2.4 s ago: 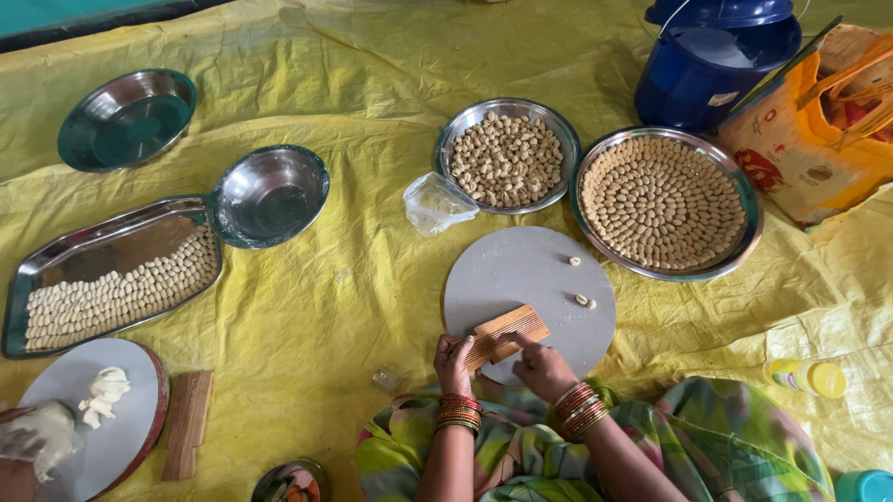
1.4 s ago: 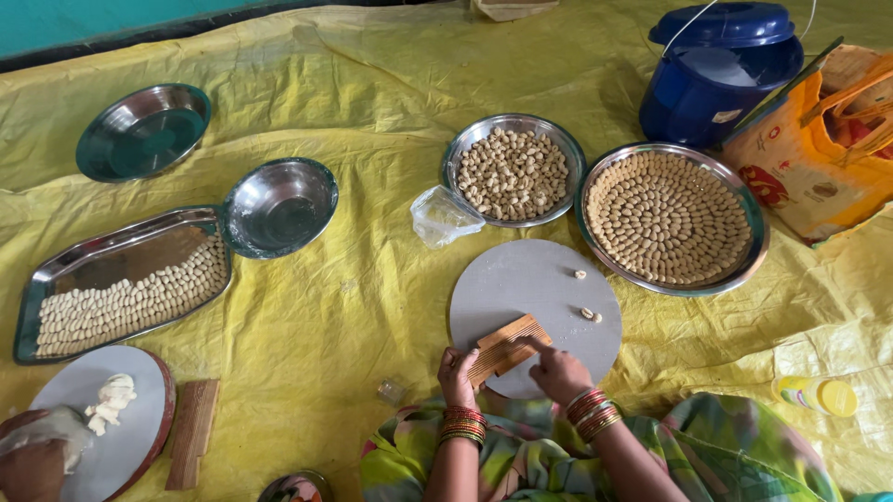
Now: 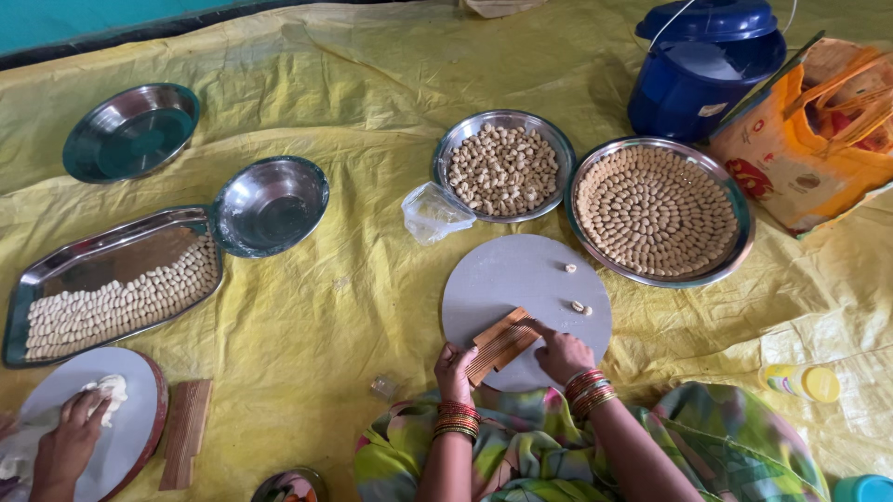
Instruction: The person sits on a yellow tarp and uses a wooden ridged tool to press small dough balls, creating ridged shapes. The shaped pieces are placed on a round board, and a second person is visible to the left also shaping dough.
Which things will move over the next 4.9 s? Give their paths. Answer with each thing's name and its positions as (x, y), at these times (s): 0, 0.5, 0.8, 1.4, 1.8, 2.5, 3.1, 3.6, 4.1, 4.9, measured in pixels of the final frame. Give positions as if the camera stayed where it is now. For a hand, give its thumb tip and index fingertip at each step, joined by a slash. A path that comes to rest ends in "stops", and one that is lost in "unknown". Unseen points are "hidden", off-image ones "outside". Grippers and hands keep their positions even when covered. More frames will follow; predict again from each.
small dough piece: hidden hidden (551, 347) (516, 344) (522, 340) (534, 331) (542, 324) (556, 288) stops
larger lump of dough: hidden hidden hidden hidden hidden hidden hidden hidden (444, 365) (494, 368)
left hand: (472, 347)/(464, 360) (477, 350)/(467, 362) (480, 354)/(472, 364) (476, 355)/(470, 364) (474, 354)/(468, 362) (470, 350)/(466, 362) (443, 341)/(454, 353) (454, 346)/(459, 349) (452, 352)/(439, 340) (487, 341)/(507, 340)
right hand: (543, 349)/(524, 319) (562, 344)/(557, 335) (554, 348)/(555, 347) (522, 344)/(520, 340) (523, 340)/(525, 333) (539, 331)/(537, 325) (544, 322)/(544, 316) (575, 321)/(590, 299) (573, 327)/(585, 299) (505, 374)/(497, 355)

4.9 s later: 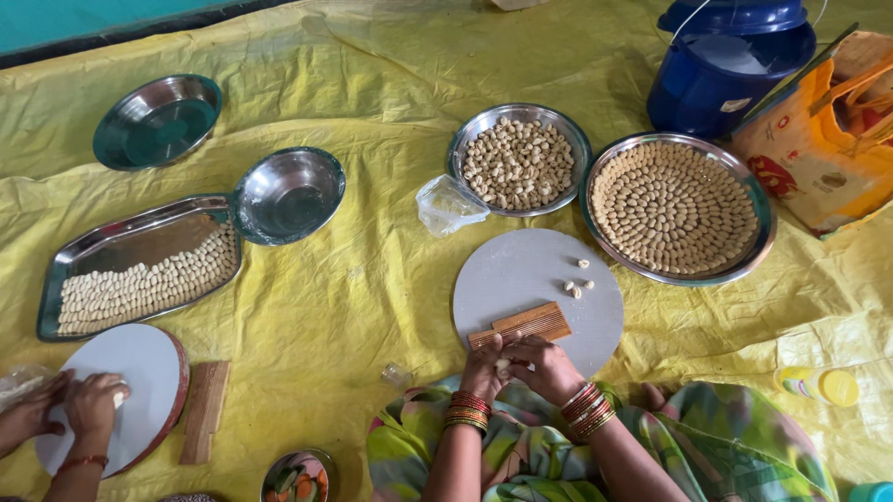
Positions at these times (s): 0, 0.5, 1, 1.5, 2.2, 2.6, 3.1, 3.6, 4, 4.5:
small dough piece: hidden hidden (532, 346) (598, 304) (560, 325) (542, 325) (565, 320) (571, 321) (583, 323) (563, 329)
larger lump of dough: (502, 364) (521, 371) (517, 370) (507, 373) hidden hidden hidden hidden hidden hidden
left hand: (496, 337)/(517, 337) (519, 351)/(530, 361) (521, 352)/(527, 356) (508, 357)/(508, 337) (468, 347)/(465, 352) (477, 348)/(467, 358) (484, 345)/(477, 355) (500, 341)/(494, 353) (493, 344)/(485, 357) (493, 345)/(483, 360)
right hand: (512, 371)/(504, 351) (533, 361)/(526, 346) (531, 357)/(529, 344) (604, 308)/(605, 299) (567, 324)/(563, 323) (547, 324)/(546, 323) (567, 320)/(560, 320) (575, 321)/(568, 319) (588, 323)/(585, 317) (543, 337)/(538, 333)

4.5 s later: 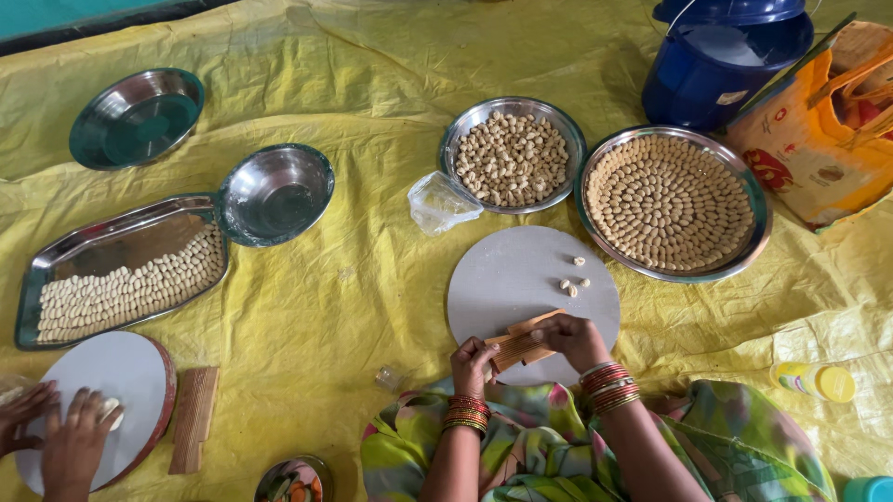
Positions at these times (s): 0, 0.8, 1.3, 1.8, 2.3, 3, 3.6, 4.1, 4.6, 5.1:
small dough piece: (565, 326) (532, 338) (547, 333) (561, 327) (573, 320) (583, 286) stops
larger lump of dough: hidden hidden hidden hidden hidden (497, 352) (511, 366) (512, 365) (496, 364) hidden
left hand: (495, 343)/(485, 358) (493, 348)/(484, 362) (495, 345)/(484, 359) (493, 344)/(484, 356) (468, 335)/(472, 348) (483, 329)/(499, 324) (503, 335)/(521, 348) (514, 341)/(524, 356) (491, 335)/(497, 327) (471, 337)/(470, 338)
right hand: (544, 334)/(539, 329) (536, 340)/(540, 333) (552, 332)/(553, 327) (568, 328)/(566, 324) (566, 326)/(575, 315) (515, 352)/(512, 326) (517, 355)/(511, 347) (526, 344)/(525, 337) (562, 321)/(562, 317) (571, 319)/(573, 317)

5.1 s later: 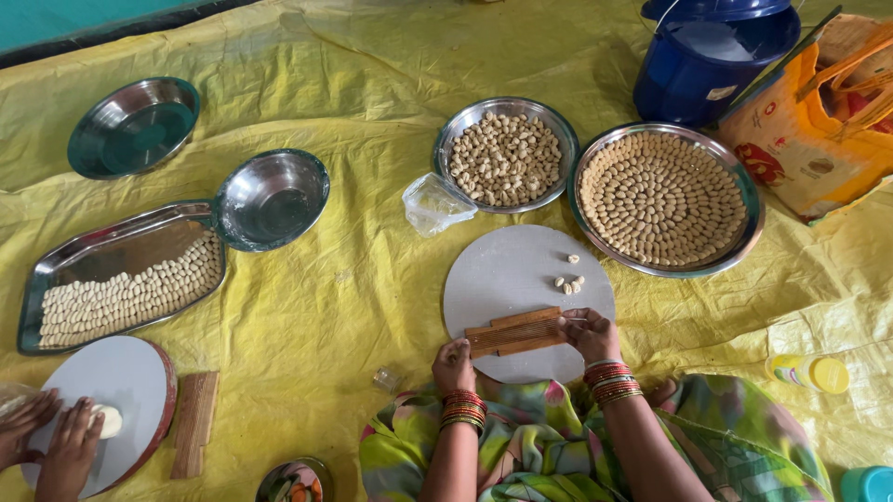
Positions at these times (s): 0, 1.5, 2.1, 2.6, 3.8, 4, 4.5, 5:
small dough piece: (564, 321) (530, 331) (518, 337) (528, 332) (523, 339) (527, 337) (536, 336) (545, 333)
left hand: (466, 340)/(465, 341) (480, 336)/(477, 349) stops
right hand: (566, 319)/(567, 317) (531, 333)/(525, 325) (520, 337)/(521, 332) (530, 334)/(526, 329) (525, 340)/(529, 334) (530, 338)/(534, 333) (542, 335)/(544, 333) (553, 332)/(554, 330)

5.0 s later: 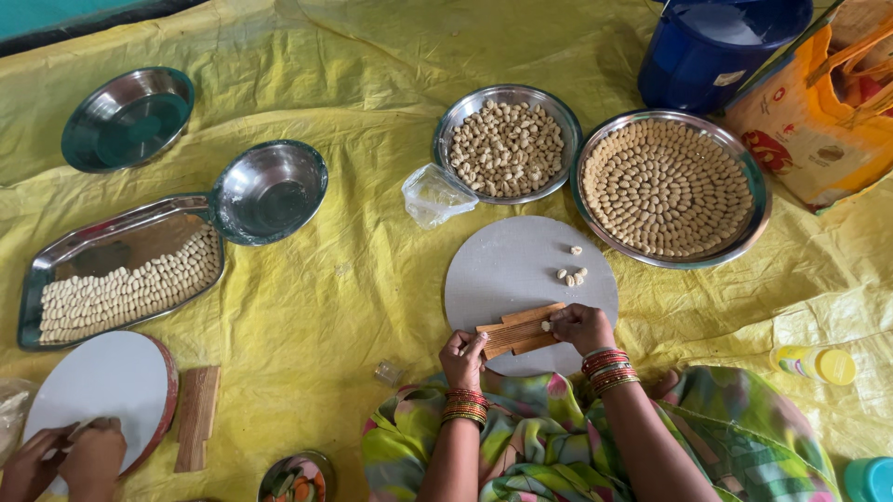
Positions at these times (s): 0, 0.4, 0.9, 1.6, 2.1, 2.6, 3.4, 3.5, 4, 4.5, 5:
small dough piece: (547, 325) hidden hidden (537, 286) stops
larger lump of dough: hidden hidden hidden hidden (491, 350) (499, 353) (512, 359) (512, 358) (519, 360) hidden hidden
left hand: (482, 332)/(479, 345) (481, 331)/(478, 345) (469, 330)/(470, 342) (466, 332)/(469, 333) (481, 323)/(493, 310) (487, 326)/(506, 318) (509, 335)/(523, 334) (513, 336)/(523, 338) (525, 342)/(529, 345) (519, 345)/(527, 350) (495, 347)/(501, 355)
right hand: (555, 324)/(556, 322) (539, 328)/(550, 319) (567, 313)/(567, 307) (534, 345)/(536, 318) (538, 335)/(534, 311) (503, 364)/(502, 338) (523, 350)/(520, 340) (522, 348)/(522, 339) (538, 333)/(537, 326) (667, 309)/(664, 298) (857, 336)/(838, 322)

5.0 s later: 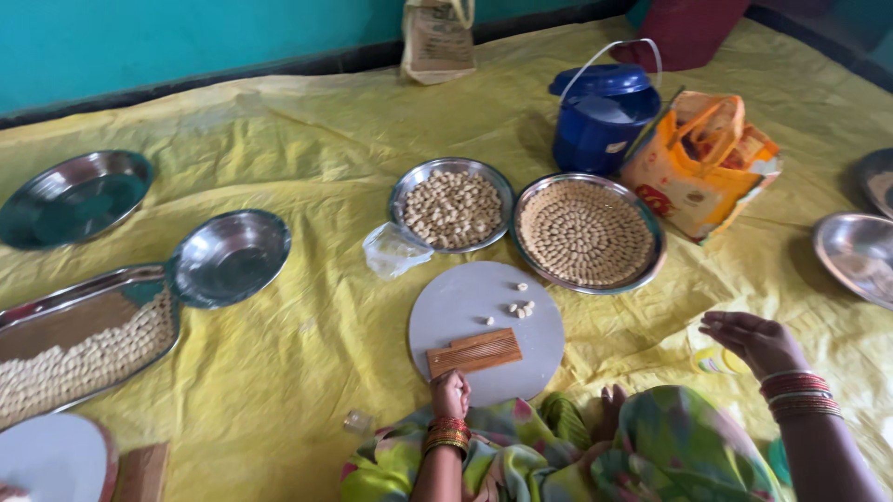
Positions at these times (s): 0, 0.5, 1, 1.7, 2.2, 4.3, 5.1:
small dough piece: hidden hidden hidden hidden hidden (590, 290) (505, 370)
left hand: (457, 377)/(463, 384) (490, 372)/(491, 385) (533, 366)/(538, 387) (644, 488)/(641, 466) (530, 464)/(527, 448) (417, 479)/(405, 482) (457, 366)/(439, 362)
right hand: (726, 323)/(713, 315) (755, 423)/(751, 415) (808, 476)/(800, 467) outside/(488, 493) (502, 459)/(499, 452) (597, 294)/(594, 308) (507, 368)/(511, 370)

